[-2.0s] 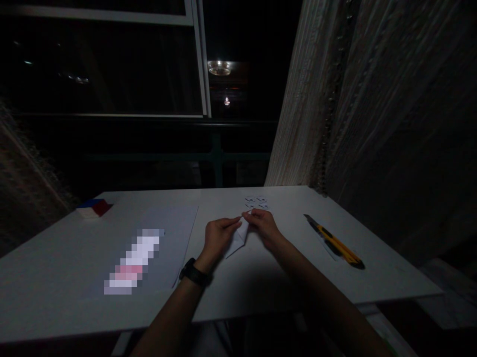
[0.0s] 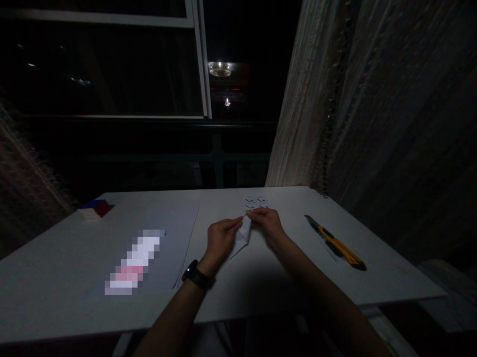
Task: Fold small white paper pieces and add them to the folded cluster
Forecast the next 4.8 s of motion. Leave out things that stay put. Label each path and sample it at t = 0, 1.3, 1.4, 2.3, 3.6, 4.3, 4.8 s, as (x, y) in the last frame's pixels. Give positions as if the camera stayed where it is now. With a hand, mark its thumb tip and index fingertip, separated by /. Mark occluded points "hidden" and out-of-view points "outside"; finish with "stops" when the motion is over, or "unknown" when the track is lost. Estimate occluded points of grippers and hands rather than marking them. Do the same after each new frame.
left hand: (241, 224)/(244, 218) (243, 226)/(245, 221) (243, 226)/(245, 221) (238, 223)/(238, 217) (231, 218)/(229, 214) (236, 223)/(235, 217) (242, 227)/(241, 221)
right hand: (248, 213)/(249, 215) (249, 214)/(251, 215) (250, 214)/(252, 215) (242, 221)/(247, 226) (237, 228)/(241, 235) (240, 225)/(245, 231) (243, 224)/(251, 226)

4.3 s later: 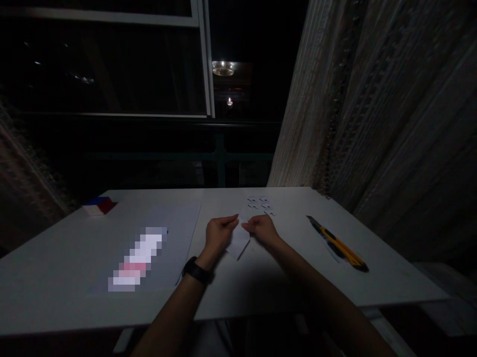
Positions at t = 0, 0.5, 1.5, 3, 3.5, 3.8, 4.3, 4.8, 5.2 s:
folded white paper: (238, 240) (243, 243) (244, 244) (235, 246) (234, 239) (237, 229) (239, 231) (242, 230) (241, 236)
left hand: (238, 222)/(237, 216) (244, 226)/(243, 220) (246, 230)/(245, 226) (230, 212)/(230, 217) (225, 210)/(227, 214) unknown
right hand: (242, 224)/(247, 230) (245, 223)/(253, 226) (250, 214)/(256, 218) (238, 233)/(244, 237) (240, 235)/(236, 218) (241, 222)/(241, 214) (245, 220)/(247, 207) (256, 218)/(252, 212) (256, 219)/(254, 217)

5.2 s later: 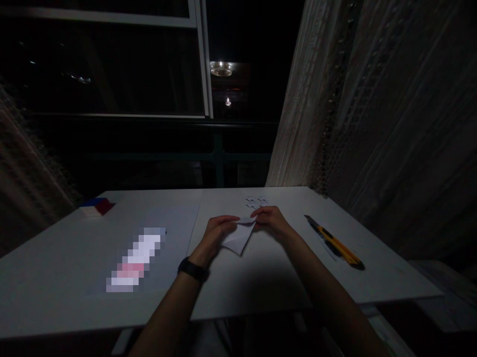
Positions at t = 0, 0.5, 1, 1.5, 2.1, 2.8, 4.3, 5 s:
right hand: (255, 219)/(252, 217) (251, 209)/(250, 207) (245, 218)/(246, 215) (245, 220)/(246, 218) (247, 222)/(246, 214) (249, 209)/(248, 216) (244, 214)/(244, 223) (242, 219)/(243, 226)

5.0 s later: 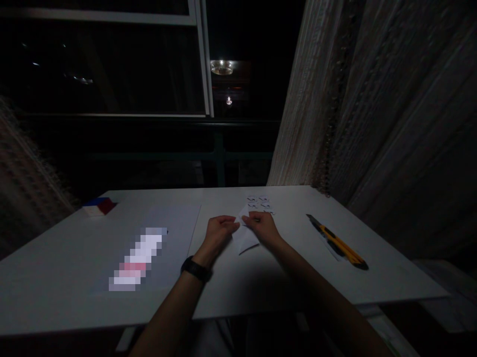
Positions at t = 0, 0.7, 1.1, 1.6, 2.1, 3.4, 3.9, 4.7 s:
right hand: (244, 218)/(245, 225) (244, 218)/(244, 225) (249, 213)/(245, 222) (243, 221)/(242, 221) (244, 219)/(252, 215) (244, 222)/(248, 212) stops

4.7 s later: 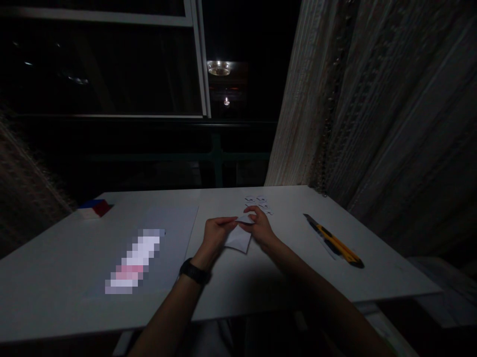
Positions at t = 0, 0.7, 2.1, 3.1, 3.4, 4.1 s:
right hand: (239, 225)/(246, 213) (245, 217)/(240, 210) (244, 222)/(240, 216) (242, 225)/(243, 221) (242, 225)/(245, 217) (239, 228)/(241, 231)

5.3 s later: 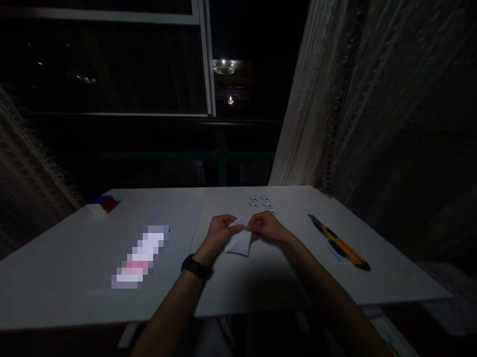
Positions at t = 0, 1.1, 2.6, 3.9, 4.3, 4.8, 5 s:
left hand: (245, 228)/(239, 223) (248, 231)/(237, 226) (242, 221)/(239, 226) stops

